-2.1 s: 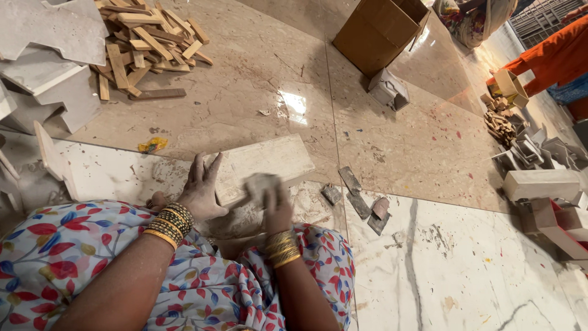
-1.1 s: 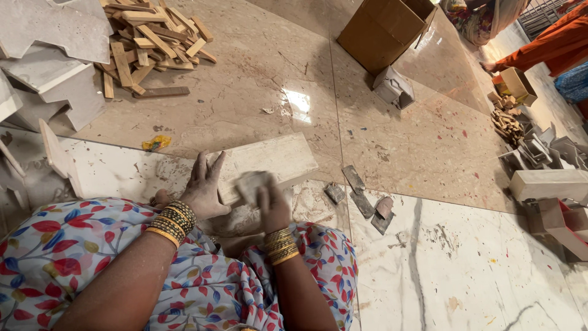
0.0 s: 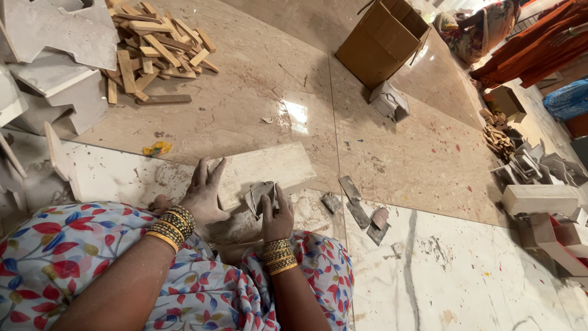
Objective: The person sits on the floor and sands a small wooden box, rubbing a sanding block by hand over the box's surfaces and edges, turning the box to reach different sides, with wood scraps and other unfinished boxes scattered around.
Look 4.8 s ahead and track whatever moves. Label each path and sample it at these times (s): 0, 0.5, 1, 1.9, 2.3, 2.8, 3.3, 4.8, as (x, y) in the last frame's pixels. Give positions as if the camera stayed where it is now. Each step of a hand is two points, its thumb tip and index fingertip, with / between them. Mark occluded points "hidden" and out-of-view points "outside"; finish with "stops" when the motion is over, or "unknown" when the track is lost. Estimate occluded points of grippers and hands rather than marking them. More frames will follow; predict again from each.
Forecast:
grey sandpaper sanding block: (261, 198) (266, 196) (279, 194) (277, 192) (284, 186) (287, 184) (285, 192) (287, 193)
right hand: (265, 199)/(277, 185) (259, 206)/(277, 188) (281, 192)/(281, 193) (279, 191)/(282, 185) (284, 188)/(293, 178) (286, 187)/(294, 178) (286, 193)/(290, 186) (289, 192)/(294, 187)

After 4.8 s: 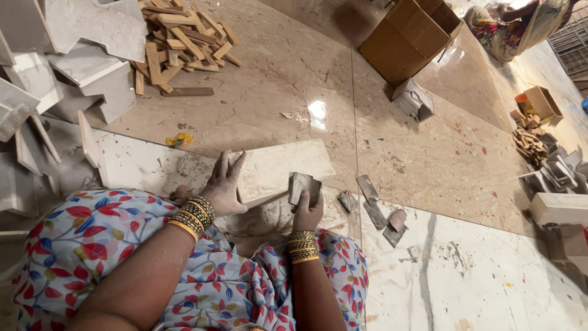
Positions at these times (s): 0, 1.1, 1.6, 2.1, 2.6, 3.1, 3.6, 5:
grey sandpaper sanding block: (304, 189) (302, 188) (283, 190) (272, 193) (263, 198) (260, 199) (280, 194) (293, 185)
right hand: (306, 189)/(312, 184) (305, 189)/(306, 185) (291, 191)/(289, 188) (282, 195)/(282, 186) (271, 200)/(272, 190) (267, 199)/(270, 191) (284, 195)/(290, 184) (299, 188)/(298, 185)

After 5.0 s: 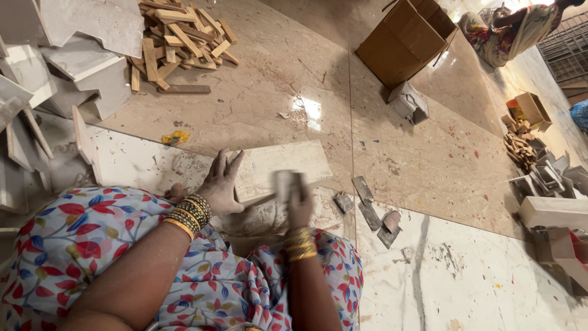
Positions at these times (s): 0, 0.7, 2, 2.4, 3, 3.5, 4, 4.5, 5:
long whitewashed wooden box: (279, 171) (280, 172) (282, 172) (280, 174) (280, 173) (281, 172) (282, 172) (282, 172) (271, 155)
grey sandpaper sanding block: (288, 186) (317, 181) (303, 187) (323, 183) (326, 184) (319, 182) (321, 180) (323, 174) (323, 181)
left hand: (242, 208)/(240, 149) (241, 210)/(240, 150) (241, 210)/(240, 151) (240, 213)/(239, 152) (241, 213)/(237, 151) (244, 212)/(236, 152) (244, 212)/(238, 152) (242, 211)/(241, 150) (228, 158)/(194, 127)
right hand: (295, 188)/(294, 185) (319, 181)/(320, 177) (306, 192)/(311, 185) (325, 181)/(328, 175) (326, 183)/(329, 179) (319, 181)/(317, 178) (324, 181)/(323, 171) (328, 176)/(327, 167) (324, 180)/(326, 178)

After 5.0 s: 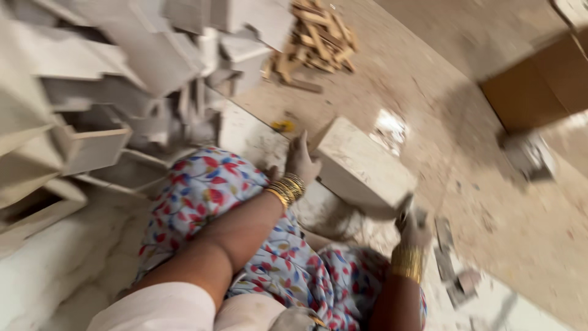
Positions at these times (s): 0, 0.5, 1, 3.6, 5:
long whitewashed wooden box: (364, 167) (336, 157) (360, 181) (364, 178) (364, 178)
grey sandpaper sanding block: (407, 210) (350, 229) (380, 228) (435, 245) (462, 299)
left hand: (323, 158)/(304, 122) (341, 177)/(313, 138) (343, 169)/(338, 153) unknown
right hand: (408, 209)/(410, 208) (355, 229)/(357, 225) (385, 231)/(396, 224) (442, 243)/(445, 234) (470, 297)/(480, 287)

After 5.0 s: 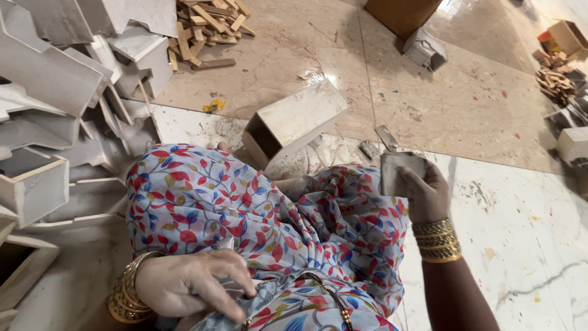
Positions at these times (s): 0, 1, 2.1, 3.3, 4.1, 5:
long whitewashed wooden box: (296, 122) (291, 129) (293, 130) (294, 136) stops
grey sandpaper sanding block: (402, 175) (304, 155) (308, 150) (279, 163) (335, 141) (291, 157)
left hand: (212, 306)/(233, 319) (261, 134)/(259, 141) (260, 145)/(261, 147) (258, 135)/(259, 141) (261, 127)/(258, 129) (260, 133)/(261, 143)
right hand: (406, 170)/(411, 159) (301, 154)/(305, 145) (307, 151)/(317, 139) (293, 168)/(290, 155) (334, 148)/(336, 134) (304, 162)/(300, 153)

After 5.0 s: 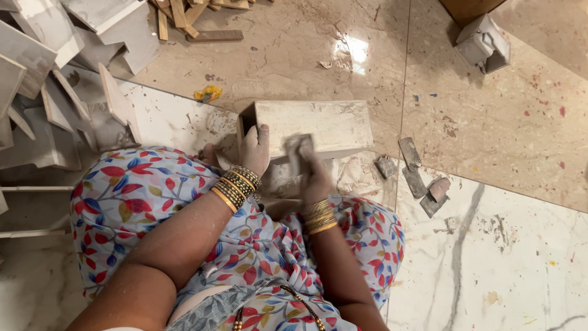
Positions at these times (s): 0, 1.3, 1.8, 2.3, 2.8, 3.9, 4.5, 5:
long whitewashed wooden box: (308, 130) (307, 128) (310, 124) (312, 124) (313, 129) (313, 131) (301, 137) (293, 143)
grey sandpaper sanding block: (299, 153) (348, 144) (336, 145) (288, 140) (289, 120) (336, 142) (401, 155) (356, 164)
left hand: (266, 123)/(266, 132) (267, 120)/(268, 125) (267, 112)/(275, 130) (267, 112)/(280, 132) (267, 115)/(277, 118) (277, 123)/(276, 127) (260, 115)/(252, 114) (254, 108)/(244, 96)
right hand: (312, 161)/(310, 150) (344, 152)/(346, 139) (340, 155)/(340, 139) (290, 139)/(289, 123) (287, 119)/(287, 103) (341, 142)/(339, 133) (398, 159)/(398, 155) (361, 165)/(364, 154)

